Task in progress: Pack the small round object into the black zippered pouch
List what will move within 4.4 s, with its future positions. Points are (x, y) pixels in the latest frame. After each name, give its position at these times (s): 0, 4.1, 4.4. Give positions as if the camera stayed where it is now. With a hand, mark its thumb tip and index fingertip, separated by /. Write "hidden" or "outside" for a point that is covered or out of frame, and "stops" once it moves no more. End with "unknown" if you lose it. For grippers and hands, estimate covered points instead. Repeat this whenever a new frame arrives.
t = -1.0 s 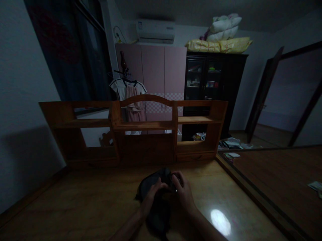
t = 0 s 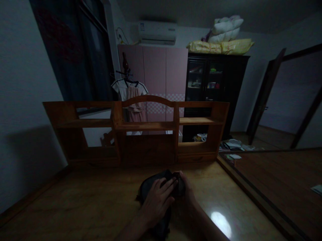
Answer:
left hand: (174, 199)/(177, 182) (163, 201)/(176, 181) (163, 199)/(177, 184)

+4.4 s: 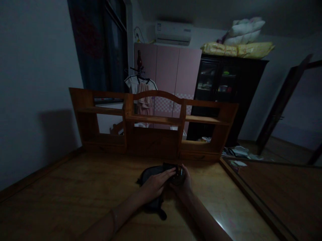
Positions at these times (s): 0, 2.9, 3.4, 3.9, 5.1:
yellow and dark gray cloth: (153, 187) hidden hidden (154, 205) (154, 206)
small round glass jar: (179, 175) (173, 173) stops
right hand: (183, 166)/(178, 169) (169, 176)/(172, 163) (170, 174)/(169, 164) (176, 170)/(172, 164) (171, 174)/(170, 165)

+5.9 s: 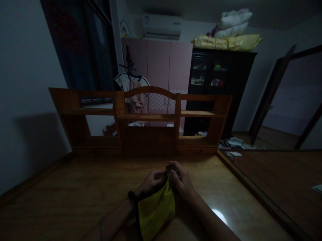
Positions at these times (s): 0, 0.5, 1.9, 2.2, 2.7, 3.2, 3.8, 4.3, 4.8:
yellow and dark gray cloth: (155, 207) (156, 209) (155, 210) (155, 211) (156, 211) (156, 210) (163, 208) stops
small round glass jar: (173, 173) (172, 174) (172, 174) (173, 173) (172, 173) (173, 173) (181, 167) (176, 171) (175, 171)
left hand: (167, 179)/(171, 176) (167, 179)/(172, 174) (168, 180)/(173, 178) (167, 180)/(173, 179) (169, 181)/(173, 182) (167, 180)/(171, 181) (174, 182)/(179, 175) (176, 186)/(177, 180) (169, 176)/(172, 180)
right hand: (172, 171)/(169, 164) (172, 172)/(169, 165) (172, 172)/(168, 166) (171, 172)/(169, 165) (172, 172)/(168, 167) (172, 171)/(169, 167) (188, 159)/(180, 161) (183, 160)/(174, 162) (178, 166)/(173, 164)

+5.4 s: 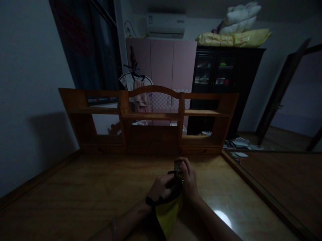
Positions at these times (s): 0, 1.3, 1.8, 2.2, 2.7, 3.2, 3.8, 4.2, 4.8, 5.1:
left hand: (178, 185)/(178, 185) (176, 183)/(180, 181) (175, 183)/(178, 182) (174, 183)/(177, 182) (174, 182)/(176, 183) (174, 182)/(176, 183) (174, 181)/(179, 175) (175, 181)/(179, 179) (177, 186)/(179, 184) (179, 187)/(180, 185)

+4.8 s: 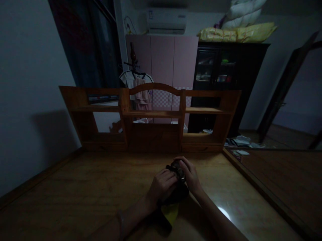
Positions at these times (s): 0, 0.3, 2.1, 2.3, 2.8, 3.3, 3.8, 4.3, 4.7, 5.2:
yellow and dark gray cloth: (171, 200) (171, 201) (160, 193) (163, 197) (163, 190) (160, 186) (162, 188) (162, 189) (161, 191) (165, 196)
small round glass jar: (178, 169) (179, 169) (175, 172) (176, 171) (176, 164) (175, 163) (179, 167) (180, 166) (178, 165) (176, 170)
left hand: (178, 183)/(181, 181) (180, 184)/(181, 182) (169, 166)/(170, 165) (173, 173)/(173, 169) (173, 176)/(174, 168) (169, 174)/(174, 169) (175, 180)/(180, 178) (174, 181)/(184, 174) (173, 179)/(180, 175) (178, 182)/(176, 179)
right hand: (181, 162)/(176, 162) (181, 162)/(176, 160) (172, 180)/(170, 155) (173, 173)/(173, 153) (173, 170)/(176, 153) (180, 162)/(173, 154) (183, 157)/(173, 157) (183, 157)/(175, 157) (183, 158)/(176, 158) (177, 160)/(169, 162)

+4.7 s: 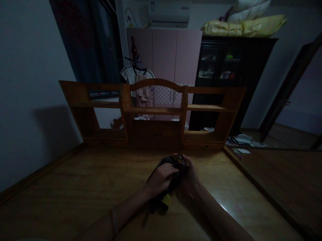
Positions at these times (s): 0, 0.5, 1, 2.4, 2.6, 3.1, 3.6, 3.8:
yellow and dark gray cloth: (162, 187) (165, 192) (164, 190) (164, 189) (164, 189) (164, 189) (167, 188) (167, 187)
left hand: (174, 175)/(181, 172) (179, 179)/(176, 176) (178, 179)/(181, 175) (175, 173)/(175, 170) (175, 174)/(176, 170) (176, 179)/(179, 174) (174, 177)/(179, 173) (174, 175)/(178, 171)
right hand: (184, 156)/(176, 155) (178, 157)/(170, 159) (184, 153)/(173, 157) (179, 163)/(176, 152) (181, 163)/(176, 152) (182, 152)/(174, 157) (185, 153)/(176, 160) (189, 153)/(177, 153)

